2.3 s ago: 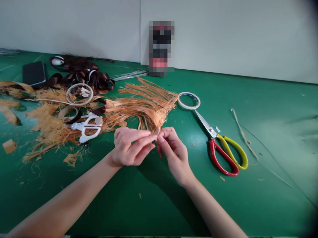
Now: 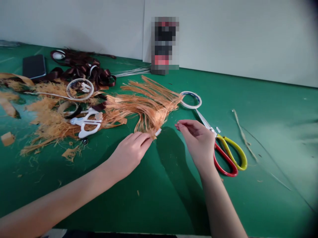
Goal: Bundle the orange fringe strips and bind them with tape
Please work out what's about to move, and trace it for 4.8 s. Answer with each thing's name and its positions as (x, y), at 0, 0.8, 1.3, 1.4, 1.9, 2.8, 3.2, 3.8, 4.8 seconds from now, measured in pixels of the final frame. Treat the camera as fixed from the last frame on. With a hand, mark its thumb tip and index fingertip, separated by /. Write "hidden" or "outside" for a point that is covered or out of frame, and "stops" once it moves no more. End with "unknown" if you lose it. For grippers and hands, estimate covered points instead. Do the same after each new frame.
orange fringe strip bundle: (152, 107) (159, 113) (157, 113) stops
left hand: (143, 144)/(154, 140) (142, 142)/(145, 144) (141, 146)/(147, 143) (140, 146)/(147, 143) (140, 145)/(147, 139) (143, 144)/(148, 139) (141, 145)/(147, 139) stops
right hand: (181, 124)/(180, 122) (256, 124)/(263, 120) (154, 137)/(157, 134) (154, 136)/(156, 135) (152, 139)/(151, 139) (153, 141)/(151, 140) (152, 139)/(149, 140) (153, 139)/(151, 140) (154, 139)/(152, 143)

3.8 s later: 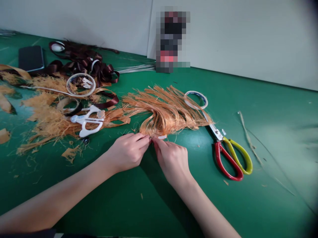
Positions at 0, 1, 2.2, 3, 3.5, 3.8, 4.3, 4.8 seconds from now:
left hand: (146, 145)/(152, 142) (147, 145)/(151, 142) (148, 145)/(149, 145) (147, 147)/(147, 147) (148, 147)/(150, 143) (148, 146)/(151, 142) (149, 147)/(148, 147) (149, 147)/(148, 146)

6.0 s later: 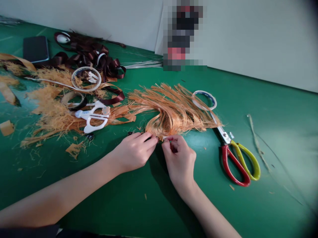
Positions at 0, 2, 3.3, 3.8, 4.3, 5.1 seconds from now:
left hand: (155, 146)/(156, 143) (106, 125)/(110, 134) (157, 152)/(160, 148) (154, 150)/(159, 147) (156, 148)/(164, 139) (157, 139)/(160, 139)
right hand: (167, 141)/(167, 142) (201, 142)/(200, 135) (168, 140)/(163, 138) (167, 140)/(163, 140) (170, 135)/(167, 144) (170, 136)/(166, 143)

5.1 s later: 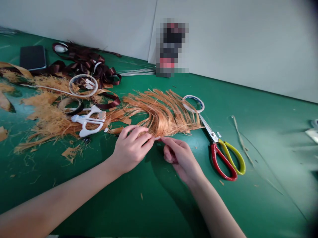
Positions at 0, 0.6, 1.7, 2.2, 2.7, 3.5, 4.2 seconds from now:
left hand: (151, 140)/(154, 140) (151, 140)/(154, 139) (153, 138)/(152, 140) (153, 138)/(152, 139) (152, 137)/(151, 139) (152, 136)/(151, 139) (150, 146)/(152, 146)
right hand: (163, 136)/(160, 143) (162, 136)/(159, 145) (156, 138)/(153, 145) (156, 139)/(152, 147) (155, 139)/(151, 146) (155, 139)/(150, 145) (155, 143)/(156, 152)

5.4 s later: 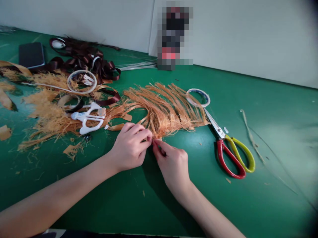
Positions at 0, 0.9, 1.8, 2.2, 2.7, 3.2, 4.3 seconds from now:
left hand: (147, 142)/(150, 146) (150, 140)/(149, 144) (146, 140)/(154, 141) (148, 140)/(148, 145) stops
right hand: (158, 144)/(153, 145) (156, 141)/(154, 147) (159, 142)/(156, 144) (157, 142)/(155, 142) (167, 142)/(156, 139) (162, 140)/(154, 140) (154, 138)/(153, 141)

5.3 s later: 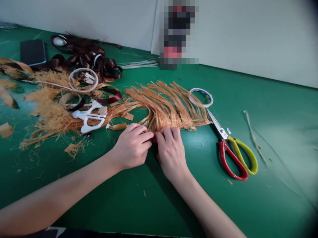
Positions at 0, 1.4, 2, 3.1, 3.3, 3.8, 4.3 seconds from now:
left hand: (150, 142)/(149, 147) (150, 142)/(153, 144) (147, 139)/(150, 146) (150, 140)/(154, 144) (150, 140)/(154, 143) (150, 139)/(155, 141) (150, 143)/(154, 144)
right hand: (159, 138)/(155, 142) (176, 138)/(173, 133) (159, 144)/(151, 134) (169, 146)/(162, 142) (170, 146)/(164, 140) (168, 141)/(175, 129) (189, 123)/(196, 123)

